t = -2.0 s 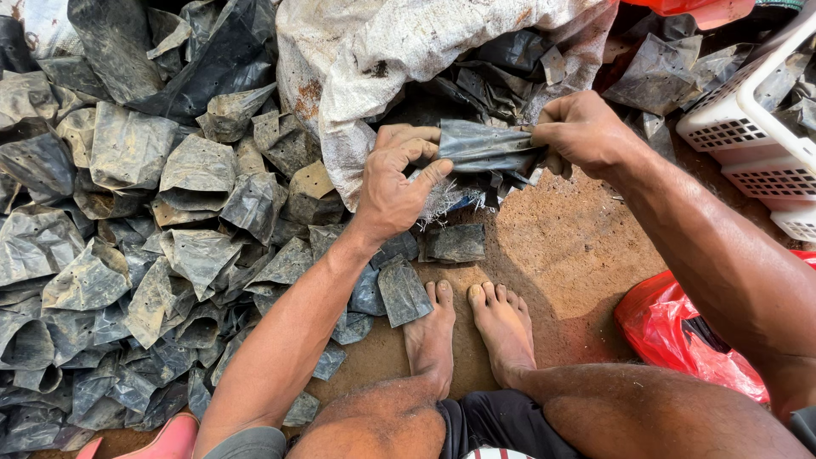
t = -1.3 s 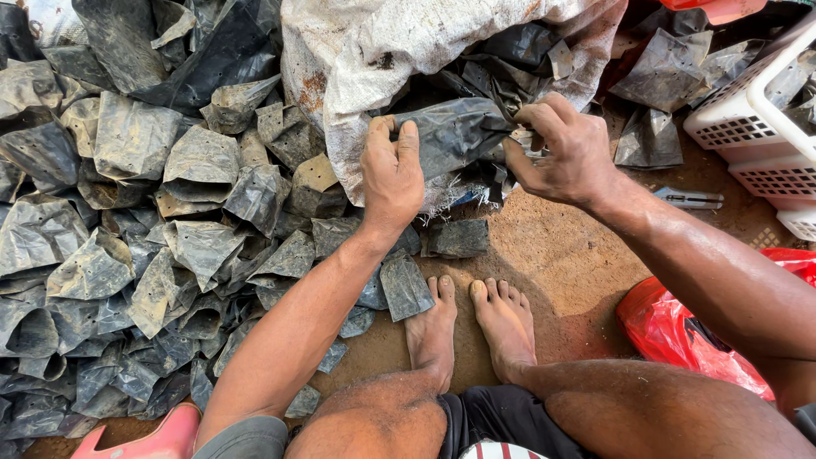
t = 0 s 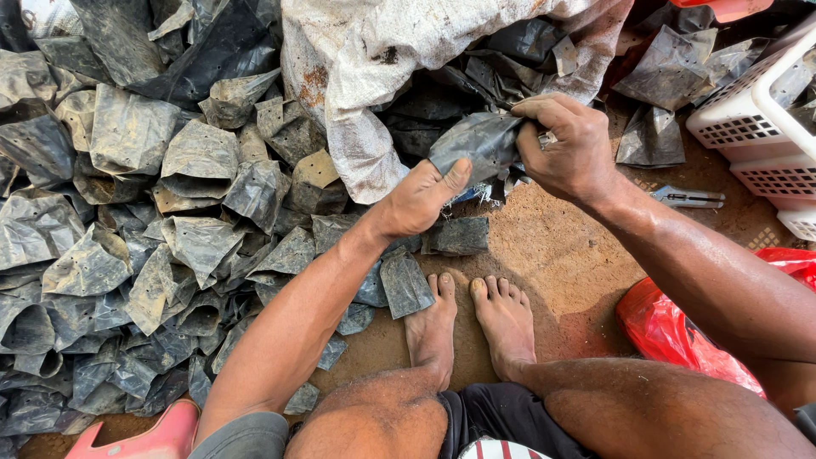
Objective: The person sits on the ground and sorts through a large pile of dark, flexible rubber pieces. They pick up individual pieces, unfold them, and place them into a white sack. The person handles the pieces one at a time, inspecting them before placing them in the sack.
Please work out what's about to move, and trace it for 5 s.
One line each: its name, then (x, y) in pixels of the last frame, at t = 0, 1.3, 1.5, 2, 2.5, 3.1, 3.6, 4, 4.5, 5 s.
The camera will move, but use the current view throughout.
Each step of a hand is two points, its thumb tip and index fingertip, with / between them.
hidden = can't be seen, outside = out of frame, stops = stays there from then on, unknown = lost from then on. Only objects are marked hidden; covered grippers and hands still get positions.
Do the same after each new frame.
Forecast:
dark grey creased plastic pouch: (477, 144) (489, 132) (495, 133) (536, 58) hidden hidden hidden hidden hidden hidden
flat blue-grey plastic pouch: hidden hidden hidden hidden hidden (513, 111) (494, 134) (513, 109) (498, 101) hidden
left hand: (468, 166)/(463, 197) (472, 134)/(472, 117) (470, 130)/(469, 115) (487, 149)/(484, 112) (466, 156)/(462, 132) (451, 117)/(445, 111) (434, 114)/(435, 141) (427, 115)/(437, 125) (447, 120)/(447, 127) (453, 124)/(447, 110)
right hand: (527, 120)/(518, 109) (533, 124)/(536, 88) (535, 128)/(532, 104) (622, 55)/(616, 51) (633, 34)/(628, 29) (595, 95)/(592, 111) (563, 121)/(566, 144) (590, 99)/(578, 116) (570, 85)/(566, 114) (710, 14)/(700, 26)

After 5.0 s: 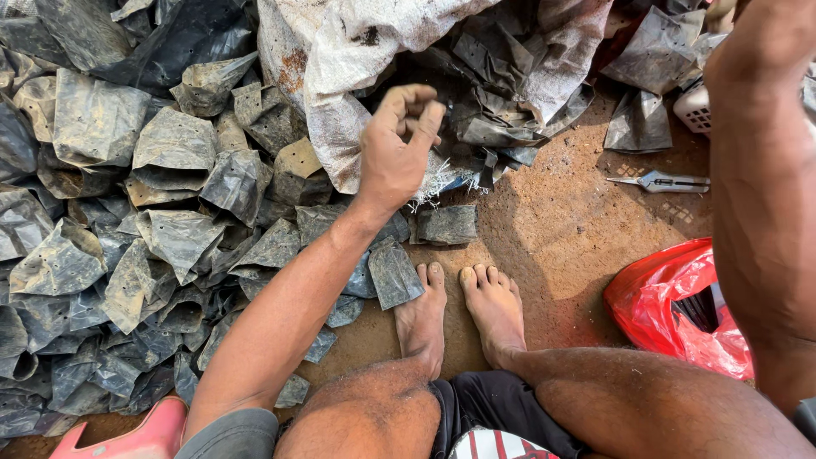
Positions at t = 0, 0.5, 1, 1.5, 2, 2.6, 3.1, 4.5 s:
dusty grey perforated pouch: hidden (488, 136) (495, 111) (481, 127) (456, 137) (472, 122) (476, 97) (469, 111)
left hand: (441, 110)/(434, 95) (457, 141)/(447, 128) (450, 120)/(440, 126) (458, 115)/(442, 127) (443, 118)/(431, 118) (455, 123)/(439, 97) (446, 122)/(446, 115) (472, 150)/(485, 134)
right hand: outside/(689, 7) (539, 118)/(539, 129) (539, 105)/(536, 80) (514, 119)/(520, 105) (471, 141)/(474, 138) (494, 134)/(485, 132) (513, 107)/(531, 122) (521, 85)/(527, 85)

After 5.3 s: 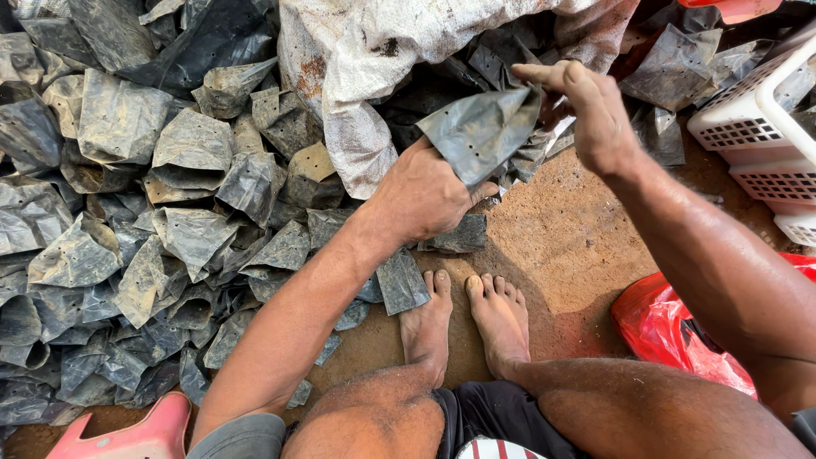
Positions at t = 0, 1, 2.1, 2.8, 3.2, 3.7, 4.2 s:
dusty grey perforated pouch: (479, 130) (512, 142) hidden hidden hidden hidden hidden
glossy blue-black perforated pouch: hidden hidden hidden (481, 136) (492, 136) (429, 118) (50, 202)
left hand: (498, 192)/(487, 160) (491, 160)/(501, 137) (94, 115)/(80, 96) (462, 155)/(454, 137) (450, 170)/(447, 137) (360, 131)/(377, 148) (73, 178)/(165, 155)
right hand: (556, 81)/(531, 90) (526, 111)/(520, 104) (514, 168)/(480, 152) (513, 102)/(520, 124) (515, 92)/(519, 101) (499, 96)/(495, 115) (456, 139)/(448, 133)

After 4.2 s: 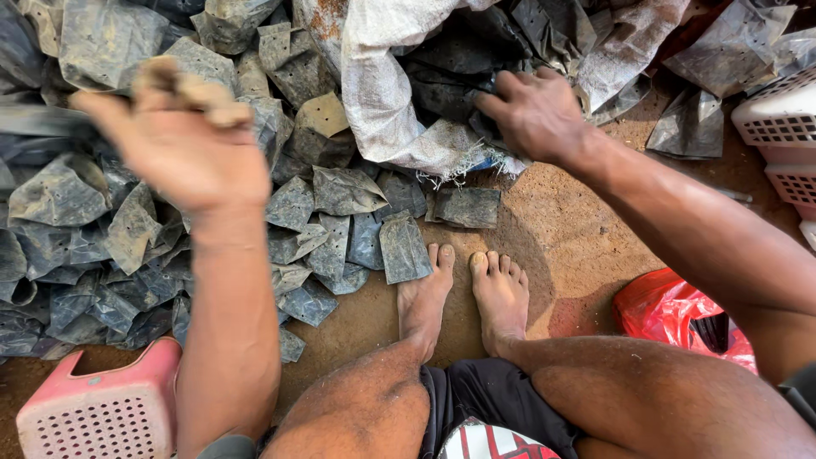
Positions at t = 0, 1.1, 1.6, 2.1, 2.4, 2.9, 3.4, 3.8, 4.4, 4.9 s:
glossy blue-black perforated pouch: (45, 131) (87, 143) stops
mud-stained dark perforated pouch: hidden (538, 91) (530, 85) (519, 92) (522, 80) (519, 77) (503, 92) (500, 100) (500, 105) (508, 114)
left hand: (71, 106)/(176, 90) (466, 93)/(442, 83) (511, 109)/(498, 83) (487, 98)/(486, 72) (497, 102)/(482, 88) (505, 105)/(509, 108) (508, 135)/(486, 141) (526, 144)/(530, 138) (532, 177)/(509, 154) (526, 186)/(500, 159)
right hand: (492, 108)/(484, 100) (600, 56)/(612, 70) (542, 102)/(569, 106) (551, 111)/(573, 123) (573, 96)/(593, 106) (515, 129)/(527, 127) (561, 74)/(564, 59) (560, 75)/(561, 70) (580, 84)/(555, 35) (567, 83)/(554, 73)

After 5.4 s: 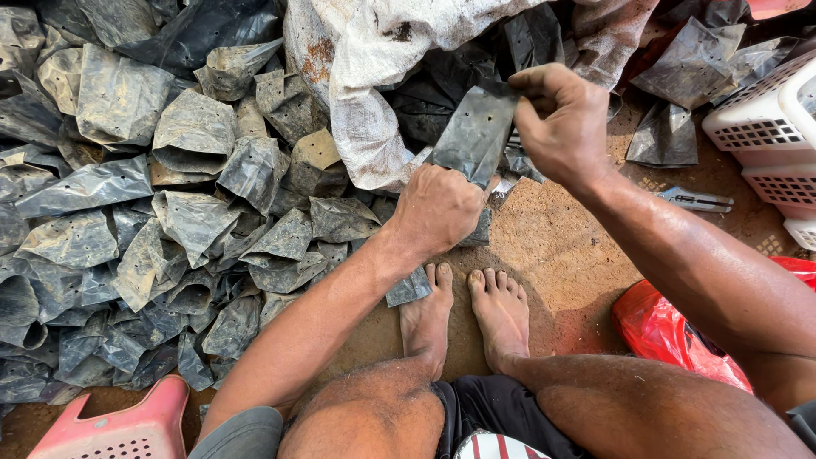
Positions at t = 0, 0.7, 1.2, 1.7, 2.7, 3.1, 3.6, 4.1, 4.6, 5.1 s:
mud-stained dark perforated pouch: (476, 134) (498, 118) (445, 151) (33, 139) (52, 105) stops
dusty grey-green perforated pouch: hidden hidden hidden hidden hidden (484, 105) (498, 112) (486, 110) (511, 108) (507, 111)
left hand: (499, 189)/(464, 205) (466, 148)/(477, 117) (405, 143)/(415, 111) (65, 95)/(41, 63) (447, 144)/(424, 91) (475, 125)/(454, 93) (461, 100)/(445, 136) (459, 128)/(441, 150) (457, 126)/(446, 110) (481, 132)/(464, 155)
right hand: (528, 93)/(517, 80) (518, 113)/(508, 105) (508, 123)/(488, 108) (493, 60)/(485, 40) (483, 83)/(477, 48) (507, 100)/(516, 110) (572, 76)/(551, 88) (529, 122)/(536, 101) (567, 83)/(570, 86) (566, 84)/(572, 92)

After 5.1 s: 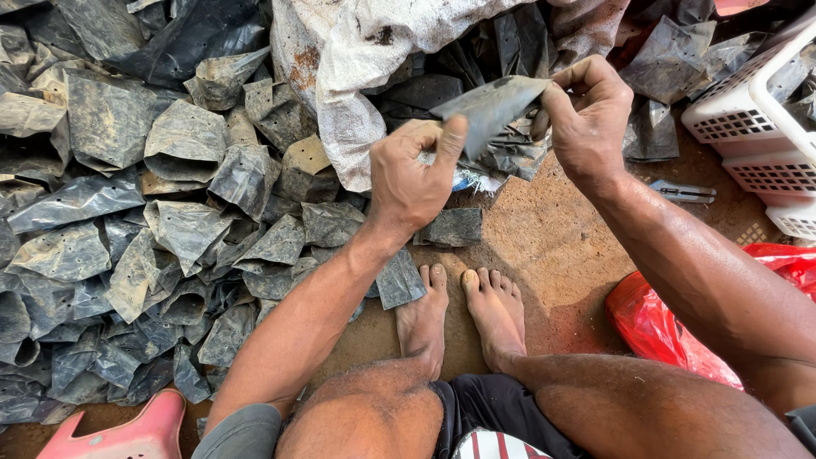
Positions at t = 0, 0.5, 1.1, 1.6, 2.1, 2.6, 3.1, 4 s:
dusty grey-green perforated pouch: (491, 108) (474, 114) (481, 122) (478, 139) (466, 148) (472, 124) stops
left hand: (466, 130)/(451, 153) (445, 119)/(463, 130) (448, 133)/(474, 151) (487, 199)/(486, 174) (469, 194)/(452, 195) (479, 165)/(478, 146) (485, 171)/(460, 190) (468, 163)/(469, 166)
right hand: (547, 80)/(553, 88) (533, 99)/(531, 98) (540, 93)/(542, 95) (546, 119)/(552, 136) (522, 98)/(523, 101) (532, 75)/(534, 83) (528, 87)/(524, 87) (538, 88)/(533, 84)

